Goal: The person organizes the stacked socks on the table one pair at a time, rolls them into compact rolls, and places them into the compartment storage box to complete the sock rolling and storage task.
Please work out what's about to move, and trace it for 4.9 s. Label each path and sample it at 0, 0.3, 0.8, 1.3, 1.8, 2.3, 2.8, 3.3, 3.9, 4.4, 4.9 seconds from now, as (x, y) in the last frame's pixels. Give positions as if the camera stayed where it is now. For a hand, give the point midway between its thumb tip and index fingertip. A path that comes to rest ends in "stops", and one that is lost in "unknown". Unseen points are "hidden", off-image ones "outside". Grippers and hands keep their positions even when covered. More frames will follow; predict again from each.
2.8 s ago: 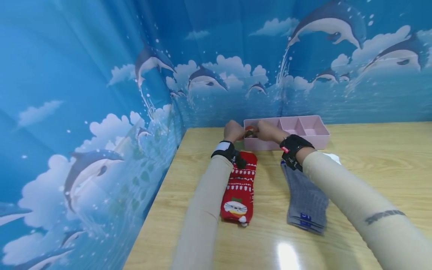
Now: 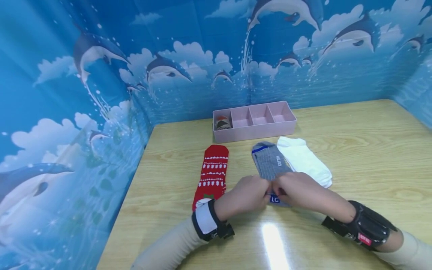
gray socks with blue trim: (273, 169) (273, 170) (271, 171) (269, 169) (268, 169) (269, 167) (268, 169) (268, 167) (265, 169) stops
left hand: (265, 198) (262, 197) (263, 201) (263, 200) (264, 194) (268, 187) (263, 192) (263, 191) (258, 195) stops
right hand: (280, 198) (284, 207) (281, 205) (278, 193) (274, 196) (274, 194) (277, 192) (276, 194) (273, 192) (274, 187) (273, 195)

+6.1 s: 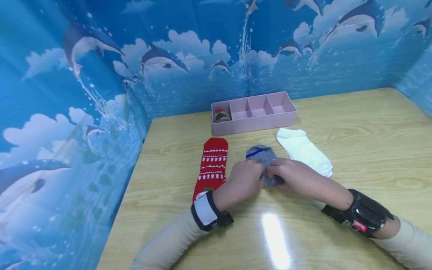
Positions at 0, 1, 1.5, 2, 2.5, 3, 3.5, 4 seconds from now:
gray socks with blue trim: (266, 165) (269, 170) (268, 170) (270, 173) (266, 172) (269, 176) stops
left hand: (261, 179) (260, 188) (259, 184) (266, 179) (262, 182) stops
right hand: (274, 184) (274, 187) (271, 182) (271, 176) stops

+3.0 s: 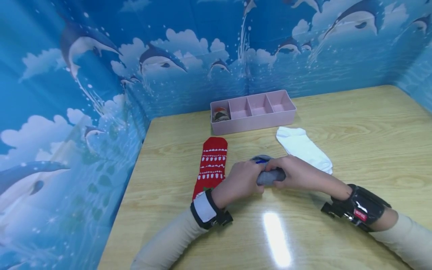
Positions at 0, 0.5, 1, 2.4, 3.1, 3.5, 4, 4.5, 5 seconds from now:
left hand: (263, 181) (265, 183) (263, 182) (262, 176) (262, 178) (260, 177) stops
right hand: (270, 179) (269, 179) (271, 177) (271, 171) (272, 171) (268, 174) (271, 178) (271, 179) (263, 173)

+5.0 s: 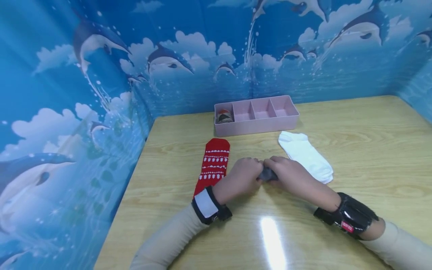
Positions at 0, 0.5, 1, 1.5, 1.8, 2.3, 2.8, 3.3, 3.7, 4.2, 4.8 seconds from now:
gray socks with blue trim: (267, 174) (266, 172) (265, 173) (265, 174) (266, 171) (263, 112) (242, 107) (237, 113) stops
left hand: (260, 177) (257, 178) (258, 178) (257, 179) (260, 174) (232, 99) (213, 118) stops
right hand: (265, 176) (266, 178) (265, 179) (266, 180) (265, 174) (264, 118) (245, 112) (240, 110) (241, 111) (240, 119) (240, 118)

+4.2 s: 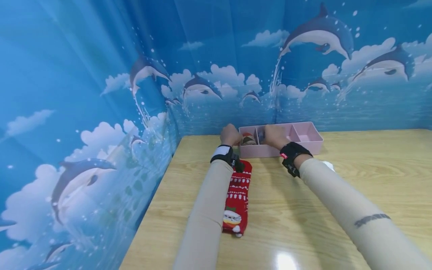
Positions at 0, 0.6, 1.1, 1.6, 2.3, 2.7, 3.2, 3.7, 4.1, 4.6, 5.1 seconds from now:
white socks: (328, 167) (328, 167) (328, 167) (328, 167) (326, 181) (316, 180) (302, 184) (298, 185) (302, 183) (300, 183) (297, 184)
left hand: (239, 139) (239, 138) (238, 137) (260, 144) (318, 214) (314, 211) (303, 214) (300, 210) (300, 206) (300, 212) (303, 209)
right hand: (263, 140) (264, 140) (267, 140) (287, 154) (351, 211) (330, 210) (310, 211) (312, 214) (310, 207) (307, 206) (311, 212)

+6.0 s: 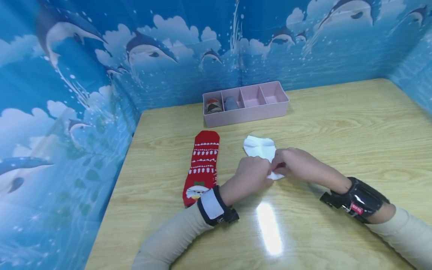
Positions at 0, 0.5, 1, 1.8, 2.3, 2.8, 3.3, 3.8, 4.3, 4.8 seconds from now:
left hand: (267, 180) (265, 177) (266, 174) (266, 176) (268, 174) (267, 172) stops

